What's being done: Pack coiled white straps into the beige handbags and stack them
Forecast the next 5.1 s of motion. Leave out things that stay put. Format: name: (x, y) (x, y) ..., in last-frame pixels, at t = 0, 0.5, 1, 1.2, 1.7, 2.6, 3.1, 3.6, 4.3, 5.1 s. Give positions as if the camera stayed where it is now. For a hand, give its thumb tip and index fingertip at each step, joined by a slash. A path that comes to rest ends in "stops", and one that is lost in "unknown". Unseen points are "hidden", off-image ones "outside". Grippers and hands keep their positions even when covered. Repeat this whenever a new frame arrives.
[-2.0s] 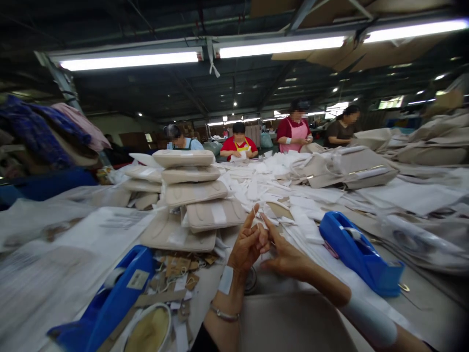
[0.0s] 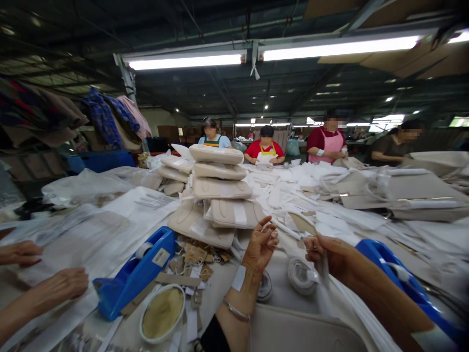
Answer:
brown hang tag with string: (322, 263) (305, 227) (287, 208) (285, 207) hidden hidden hidden hidden hidden (287, 241)
left hand: (272, 232)/(269, 219) (256, 223)/(262, 218) (256, 223)/(263, 218) (257, 224)/(263, 219) (283, 238)/(283, 237) (279, 253)/(284, 250) (281, 254)/(283, 249) (280, 241)/(277, 237) (277, 233)/(267, 223) (279, 240)/(286, 230)
right hand: (316, 236)/(318, 252) (277, 207)/(275, 212) (258, 187)/(254, 194) (256, 185)/(252, 192) (285, 198)/(282, 203) (291, 253)/(284, 253) (292, 253)/(286, 253) (298, 232)/(290, 229) (289, 233)/(295, 239) (284, 237)/(285, 239)

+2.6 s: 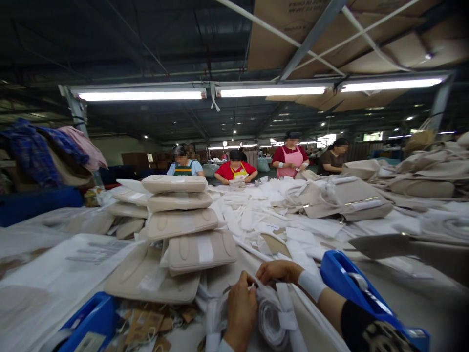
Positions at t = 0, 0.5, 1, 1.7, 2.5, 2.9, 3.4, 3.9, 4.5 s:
brown hang tag with string: hidden hidden hidden hidden (257, 276) (252, 275) (274, 259) hidden hidden
left hand: (251, 293)/(256, 288) (253, 294)/(253, 288) (250, 278)/(246, 273) (243, 269)/(235, 258) (248, 278)/(253, 263) (250, 277)/(254, 276) (255, 291)/(268, 280) (248, 280)/(259, 277) (251, 284)/(261, 282)
right hand: (265, 288)/(258, 290) (265, 288)/(259, 289) (266, 262)/(260, 258) (259, 265)/(266, 270) (254, 271)/(256, 273) (257, 282)/(253, 273) (274, 260)/(270, 261) (283, 265)/(281, 264) (306, 267)/(308, 271)

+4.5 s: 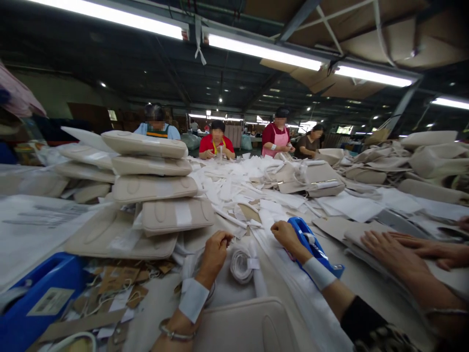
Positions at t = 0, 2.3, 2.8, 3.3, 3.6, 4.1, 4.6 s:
long white wrapping strip: hidden (272, 216) (270, 216) (267, 216) (269, 195) (272, 183) (427, 209)

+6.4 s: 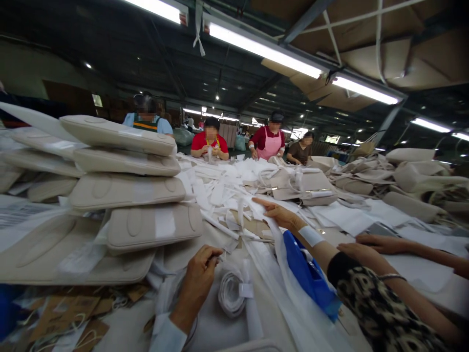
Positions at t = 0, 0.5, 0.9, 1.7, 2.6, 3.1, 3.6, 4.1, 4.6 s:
long white wrapping strip: (280, 249) (270, 260) (268, 256) (276, 272) stops
right hand: (265, 220)/(254, 204) (250, 219)/(248, 217) (253, 216)/(242, 206) (272, 235)/(268, 228) (296, 299)/(289, 301) (281, 276)/(280, 272) (273, 265)/(271, 269) (279, 262)/(275, 262) (290, 239)/(286, 240)

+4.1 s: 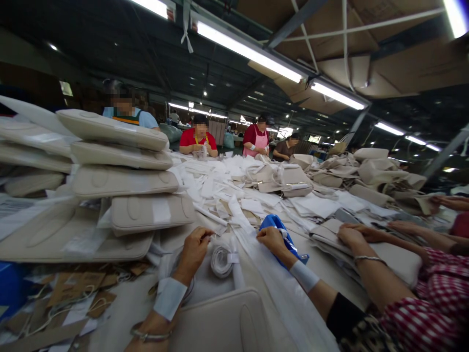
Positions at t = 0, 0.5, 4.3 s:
right hand: (261, 239)/(257, 239) (269, 219)/(266, 220) unknown

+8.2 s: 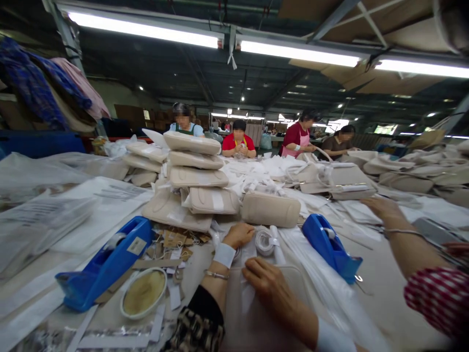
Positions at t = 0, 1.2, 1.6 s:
left hand: (254, 232)/(256, 236) (257, 237)/(255, 237) (254, 226)/(256, 226)
right hand: (248, 275)/(244, 278) (254, 305)/(248, 303) (249, 345)/(250, 307)

